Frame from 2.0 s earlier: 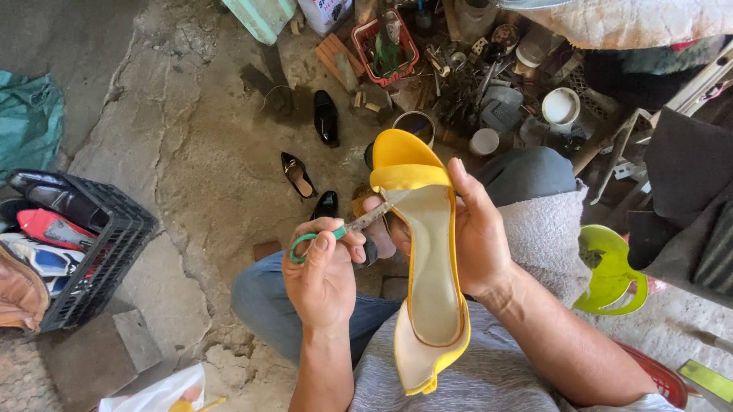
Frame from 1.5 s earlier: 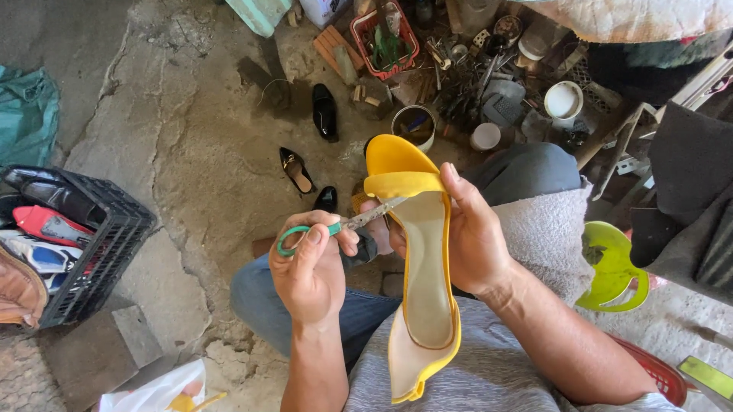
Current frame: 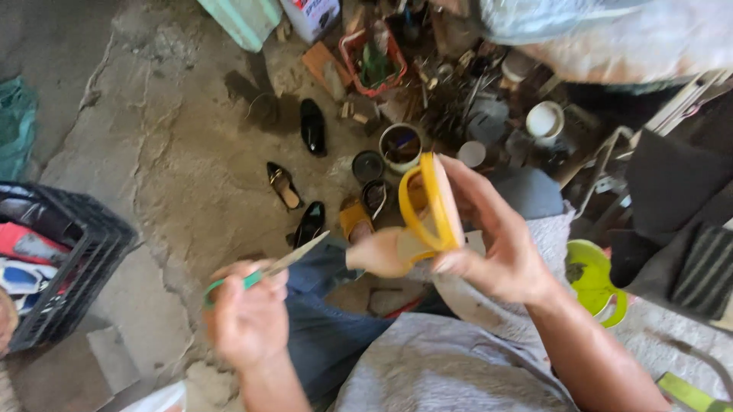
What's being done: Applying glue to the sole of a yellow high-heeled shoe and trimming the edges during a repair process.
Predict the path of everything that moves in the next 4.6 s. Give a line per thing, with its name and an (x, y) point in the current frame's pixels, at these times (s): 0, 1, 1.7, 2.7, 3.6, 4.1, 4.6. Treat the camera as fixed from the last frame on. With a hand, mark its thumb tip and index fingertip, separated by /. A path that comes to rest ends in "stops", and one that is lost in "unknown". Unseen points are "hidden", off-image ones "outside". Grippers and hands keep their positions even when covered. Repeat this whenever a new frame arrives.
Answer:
yellow high-heeled shoe: (418, 223) (458, 187) (473, 183) (499, 182) (495, 178) (466, 138) (436, 124)
green-handled scissor blade: (263, 272) (427, 292) (410, 329) (447, 329) (453, 314) (325, 225) (364, 208)
left hand: (234, 285)/(250, 279) (432, 329)/(429, 304) (403, 356)/(407, 335) (452, 351)/(461, 340) (452, 340)/(463, 326) (333, 230)/(334, 220) (368, 204)/(366, 200)
right hand: (445, 261)/(442, 160) (442, 246)/(532, 174) (449, 249)/(552, 195) (500, 240)/(537, 269) (520, 243)/(528, 255) (464, 191)/(509, 160) (457, 162)/(458, 132)

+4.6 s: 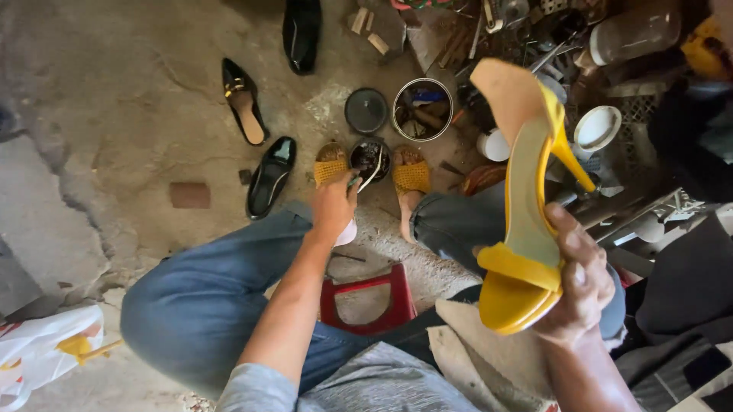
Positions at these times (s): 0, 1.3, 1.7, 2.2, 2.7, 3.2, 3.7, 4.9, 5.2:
yellow high-heeled shoe: (527, 197) (543, 258) outside outside outside outside outside outside outside
green-handled scissor blade: (353, 183) (282, 328) outside outside outside outside outside outside outside
left hand: (359, 181)/(357, 171) (258, 326)/(276, 318) outside outside outside outside outside outside outside
right hand: (527, 257)/(577, 270) (513, 309)/(605, 340) outside outside outside outside outside outside outside

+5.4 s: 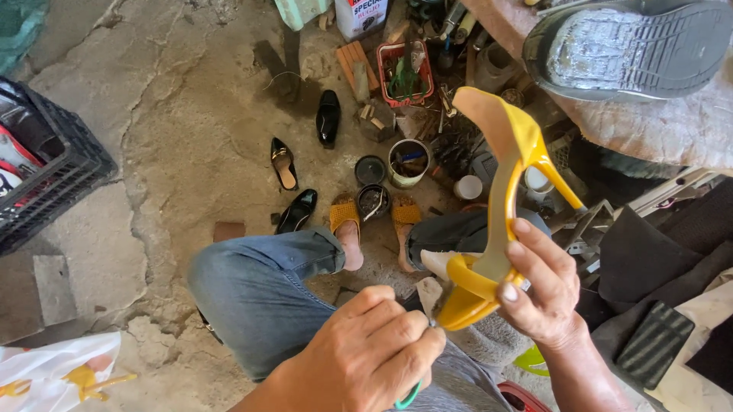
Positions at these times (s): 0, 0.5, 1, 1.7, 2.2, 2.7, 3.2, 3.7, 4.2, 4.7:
yellow high-heeled shoe: (502, 208) (499, 208) (481, 205) (441, 266) (400, 277) (430, 276) (515, 223) (485, 248) (473, 249) (474, 250)
green-handled scissor blade: (432, 322) (429, 320) (425, 318) (210, 260) (368, 238) (438, 187) (315, 222) (400, 320) (412, 312) (416, 300)
left hand: (432, 345)/(440, 335) (433, 342)/(439, 332) (420, 351)/(429, 341) (182, 298)/(196, 255) (326, 260)/(359, 224) (393, 195)/(432, 167) (289, 235)/(310, 212) (397, 330)/(402, 320) (430, 318)/(430, 305) (433, 312)/(433, 301)
right hand: (498, 267)/(506, 282) (488, 260)/(504, 277) (468, 260)/(487, 252) (517, 266)/(467, 207) (451, 254)/(395, 236) (441, 245)/(452, 216) (463, 313)/(493, 229) (495, 350)/(499, 245) (493, 355)/(498, 252) (497, 348)/(498, 251)

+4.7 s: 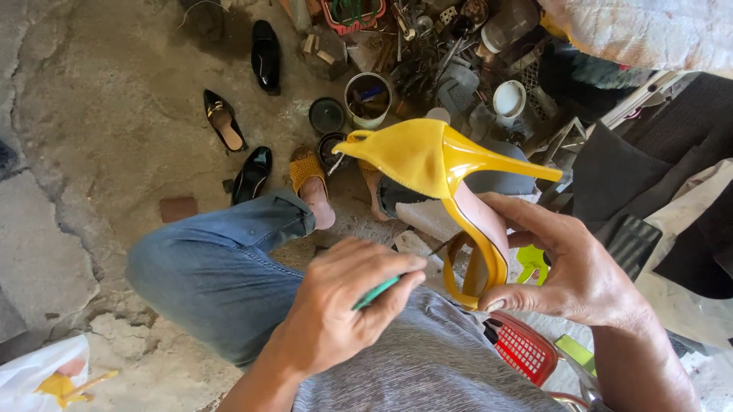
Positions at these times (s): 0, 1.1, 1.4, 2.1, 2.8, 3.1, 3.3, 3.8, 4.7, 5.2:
yellow high-heeled shoe: (458, 200) (440, 194) (452, 180) (453, 227) (421, 262) (420, 262) (422, 261) (407, 252) (476, 276) (484, 283)
green-handled scissor blade: (401, 275) (415, 259) (412, 258) (331, 250) (389, 227) (376, 219) (384, 215) (387, 223) (408, 267) (434, 255)
left hand: (422, 285)/(421, 273) (433, 263)/(440, 246) (415, 270)/(418, 253) (337, 268)/(336, 245) (395, 256)/(407, 235) (389, 227)/(398, 225) (394, 224)/(403, 219) (388, 231)/(403, 221) (389, 304)/(409, 288) (426, 293)/(439, 268)
right hand: (494, 306)/(484, 196) (475, 247)/(510, 174) (470, 239)/(526, 168) (505, 278)/(507, 176) (503, 314)/(478, 208) (502, 308)/(482, 207) (504, 305)/(484, 206) (493, 276)/(474, 197) (503, 254)/(496, 295) (524, 265)/(507, 300)

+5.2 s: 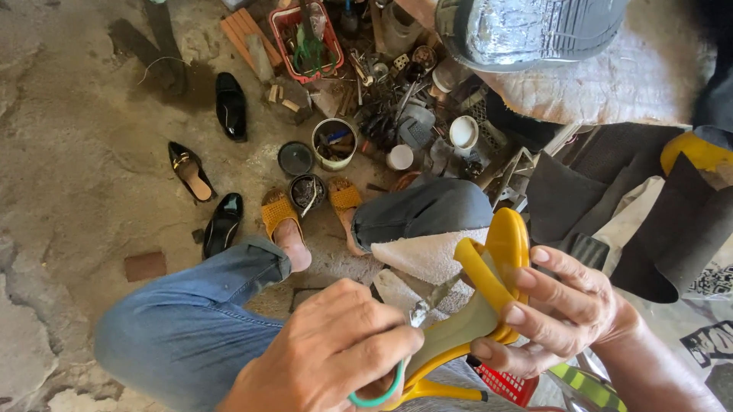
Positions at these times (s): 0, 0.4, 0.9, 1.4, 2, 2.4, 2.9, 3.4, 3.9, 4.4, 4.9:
yellow high-heeled shoe: (460, 330) (448, 318) (429, 268) (443, 258) (415, 250) (413, 291) (450, 341) (455, 354) (458, 352) (448, 339) (444, 330)
green-handled scissor blade: (412, 323) (310, 339) (292, 207) (303, 210) (252, 182) (246, 260) (396, 349) (407, 334) (409, 348) (407, 335) (404, 326)
left hand: (409, 362)/(418, 334) (333, 307)/(346, 310) (296, 206)/(289, 203) (303, 207)/(302, 203) (248, 176)/(256, 192) (218, 244)/(242, 263) (392, 374)/(400, 360) (403, 397)/(410, 346) (398, 383)/(414, 362) (419, 375)/(415, 346) (398, 360)/(411, 333)
right hand: (494, 307)/(482, 347) (474, 284)/(474, 329) (435, 237)/(443, 264) (466, 247)/(464, 246) (427, 232)/(434, 241) (426, 266)/(439, 284) (476, 348)/(469, 362) (482, 370)/(474, 382) (479, 380)/(472, 384) (462, 343)/(461, 359) (460, 296)/(456, 342)

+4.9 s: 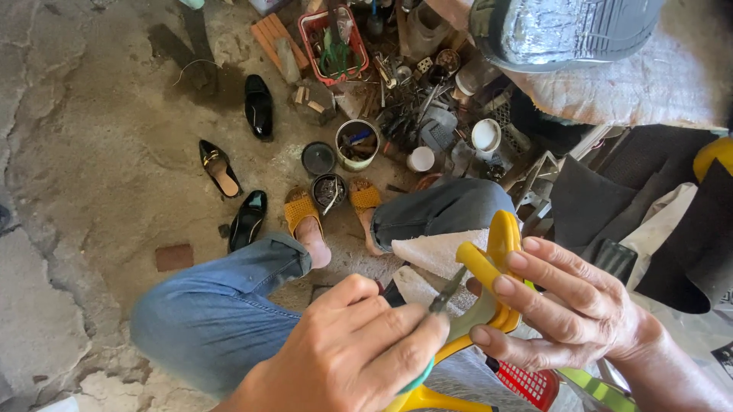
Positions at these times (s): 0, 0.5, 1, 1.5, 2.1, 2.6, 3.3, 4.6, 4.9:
yellow high-heeled shoe: (470, 323) (455, 318) (444, 210) (444, 230) (440, 226) (441, 232) (446, 233) (438, 247) (437, 246)
green-handled scissor blade: (435, 311) (371, 322) (322, 286) (379, 310) (387, 334) (404, 322) (399, 309) (396, 354) hidden
left hand: (430, 342)/(441, 319) (342, 339)/(362, 333) (309, 294)/(316, 282) (389, 317)/(389, 304) (399, 335)/(402, 325) (412, 330)/(415, 324) (410, 316)/(411, 304) (422, 332)/(425, 326) (425, 340)/(429, 335)
right hand: (485, 292)/(483, 334) (470, 288)/(482, 280) (463, 303)/(469, 203) (481, 316)/(469, 223) (472, 308)/(466, 218) (489, 309)/(461, 231) (497, 310)/(464, 233) (492, 321)/(453, 240) (497, 317)/(456, 239)

